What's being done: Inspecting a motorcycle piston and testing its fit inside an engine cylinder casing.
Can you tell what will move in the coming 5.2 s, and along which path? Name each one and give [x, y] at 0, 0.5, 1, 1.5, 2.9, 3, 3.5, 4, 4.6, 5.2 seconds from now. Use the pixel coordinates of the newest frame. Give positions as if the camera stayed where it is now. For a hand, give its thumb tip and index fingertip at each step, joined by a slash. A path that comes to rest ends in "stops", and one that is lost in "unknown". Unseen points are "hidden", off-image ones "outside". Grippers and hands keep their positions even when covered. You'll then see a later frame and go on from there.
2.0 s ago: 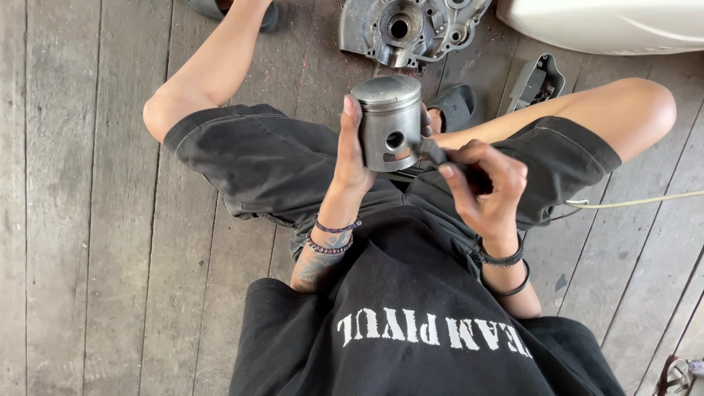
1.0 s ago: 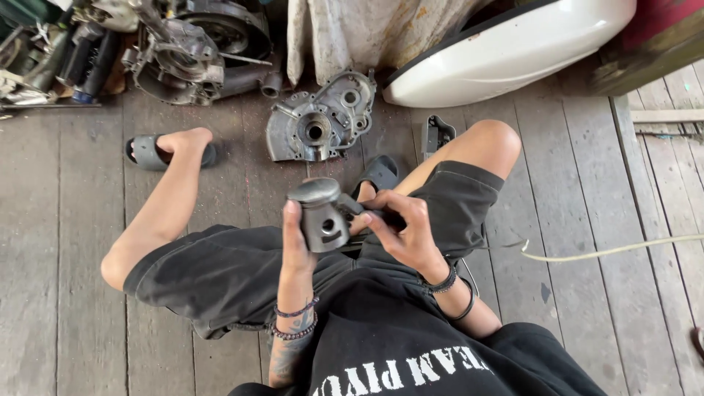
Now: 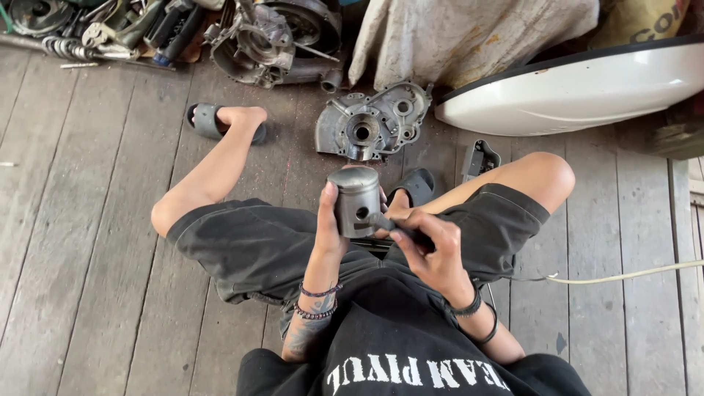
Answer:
silver metal piston: [356, 202] [357, 200] [367, 205] [375, 205] stops
black-handled wire brush: [405, 232] [411, 230] [425, 216] [429, 218] [445, 212] [439, 230] [435, 229] [452, 211] [432, 235] [444, 211]
left hand: [325, 178]/[370, 176] [349, 183]/[368, 167] [364, 189]/[373, 167] [374, 202]/[382, 174] [405, 213]/[389, 180] [403, 215]/[387, 181] [401, 206]/[390, 179] [394, 217]/[391, 183] [389, 214]/[387, 177] [402, 205]/[391, 178]
right hand: [392, 229]/[399, 233] [398, 226]/[408, 228] [408, 213]/[420, 214] [407, 217]/[413, 209] [422, 210]/[429, 205] [418, 225]/[430, 224] [412, 224]/[422, 221] [429, 204]/[439, 201] [412, 239]/[422, 227] [423, 209]/[433, 204]

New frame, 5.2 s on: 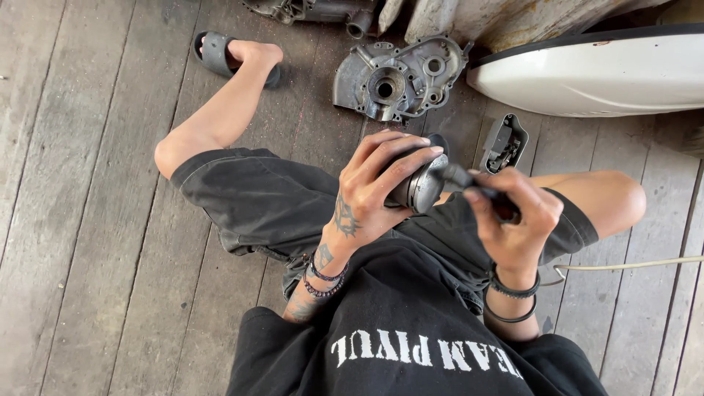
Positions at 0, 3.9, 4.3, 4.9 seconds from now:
silver metal piston: [415, 179] [439, 121] [440, 118] [432, 139]
black-handled wire brush: [487, 192] hidden hidden [516, 295]
left hand: [442, 179]/[440, 147] [450, 171]/[410, 86] [449, 171]/[410, 84] [437, 192]/[420, 103]

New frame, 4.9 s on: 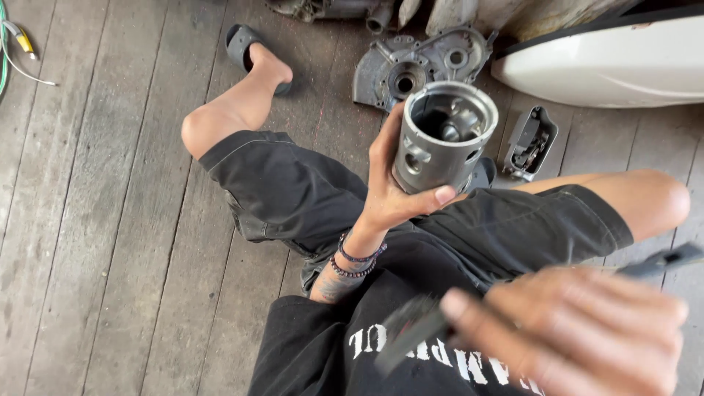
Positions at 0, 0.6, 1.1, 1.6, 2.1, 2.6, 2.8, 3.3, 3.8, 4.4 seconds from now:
silver metal piston: [442, 140] [451, 154] [456, 157] [452, 164] [458, 165] [457, 166] [455, 156] [458, 150] [449, 146] [490, 149]
black-handled wire brush: [528, 303] [553, 170] [544, 185] [538, 191] [553, 175] [563, 171] [544, 167] [541, 168] [511, 192] [523, 152]
left hand: [448, 193]/[430, 102] [446, 194]/[447, 106] [448, 196]/[455, 108] [447, 199]/[456, 114] [457, 203]/[463, 117] [462, 204]/[460, 114] [473, 199]/[451, 101] [474, 202]/[446, 94] [468, 196]/[436, 89] [487, 190]/[499, 101]
right hand: [458, 295]/[488, 305] [494, 186]/[520, 161] [488, 195]/[513, 175] [489, 200]/[511, 181] [510, 187]/[533, 171] [521, 178]/[543, 165] [504, 177]/[530, 169] [498, 177]/[522, 164] [475, 183]/[502, 174] [498, 151]/[512, 140]

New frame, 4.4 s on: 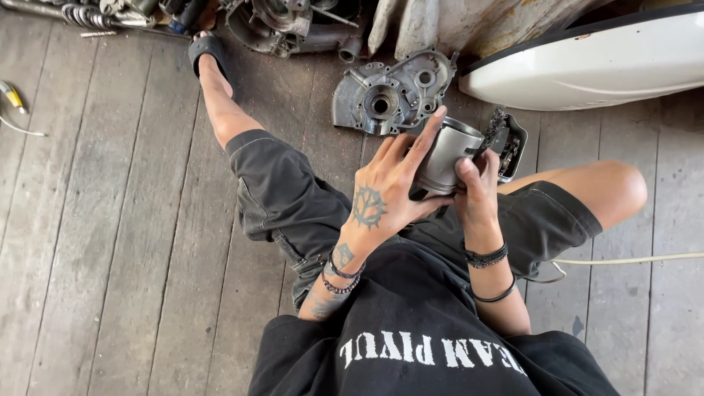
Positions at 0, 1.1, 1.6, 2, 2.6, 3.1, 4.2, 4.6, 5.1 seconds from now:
silver metal piston: [448, 156] [452, 144] [446, 154] [442, 154] [432, 149] [347, 208] [324, 192] [306, 198] [294, 200]
black-handled wire brush: [481, 157] [472, 159] [465, 170] [464, 162] [447, 163] [385, 191] [392, 210] [380, 214] [371, 218]
left hand: [449, 193]/[440, 111] [475, 92]/[473, 40] [440, 56]/[438, 5] [671, 106]/outside [554, 212]/[587, 103] [349, 243]/[324, 183] [332, 207]/[318, 156] [320, 216]/[296, 166] [310, 216]/[284, 166]
right hand: [457, 159]/[471, 148] [478, 147]/[476, 148] [473, 153]/[476, 152] [468, 159]/[471, 155] [462, 148]/[449, 140] [377, 204]/[390, 182] [373, 203]/[386, 203] [363, 211]/[377, 209] [358, 212]/[373, 211]

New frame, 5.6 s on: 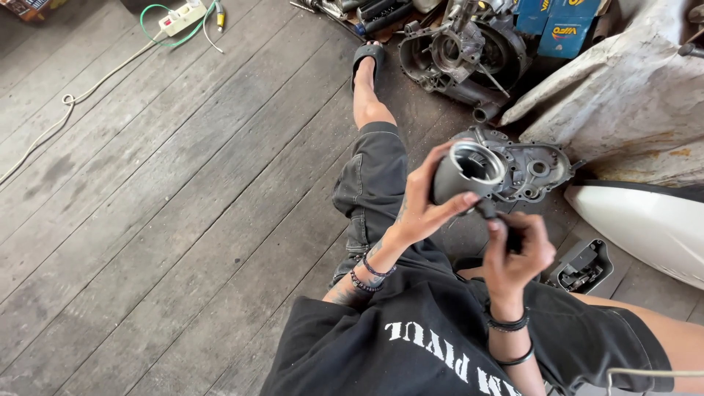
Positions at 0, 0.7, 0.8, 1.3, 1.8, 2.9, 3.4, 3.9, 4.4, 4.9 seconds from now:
silver metal piston: [468, 176] [465, 174] [476, 198] [474, 206] [491, 215] [498, 123] [505, 122] [517, 119] [569, 82] [511, 95]
black-handled wire brush: [503, 228] [504, 226] [530, 217] [518, 236] [569, 237] [507, 141] [522, 138] [530, 135] [598, 89] [651, 83]
left hand: [481, 198]/[470, 145] [465, 183]/[468, 153] [467, 195]/[474, 163] [468, 192]/[481, 182] [489, 209]/[494, 184] [495, 109]/[499, 114] [503, 109]/[504, 116] [519, 108]/[519, 112] [577, 77]/[574, 64] [512, 72]/[514, 89]
right hand: [495, 216]/[501, 223] [500, 222]/[505, 232] [528, 212]/[527, 223] [523, 225]/[523, 232] [569, 227]/[557, 232] outside unknown

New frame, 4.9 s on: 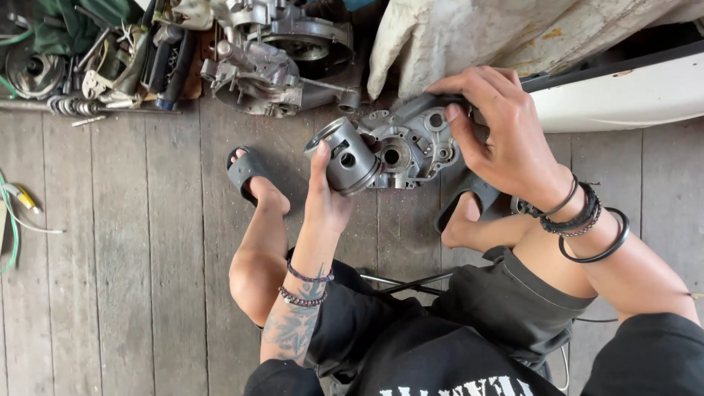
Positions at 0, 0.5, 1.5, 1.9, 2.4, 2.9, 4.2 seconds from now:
silver metal piston: [344, 157] [375, 156] [369, 169] [390, 136] [393, 138] [405, 165] [391, 149]
black-handled wire brush: [468, 107] [481, 127] [482, 176] [462, 174] [453, 170] [473, 147] [465, 146]
left hand: [322, 149]/[343, 134] [349, 151]/[371, 124] [388, 190]/[365, 134] [359, 137]/[391, 124] [365, 148]/[396, 123] [435, 189]/[405, 130] [415, 172]/[387, 112]
right hand: [448, 116]/[430, 98] [408, 186]/[437, 150] [444, 203]/[442, 151] [416, 180]/[424, 142] [402, 178]/[420, 110] [434, 179]/[431, 126] [419, 163]/[421, 115]

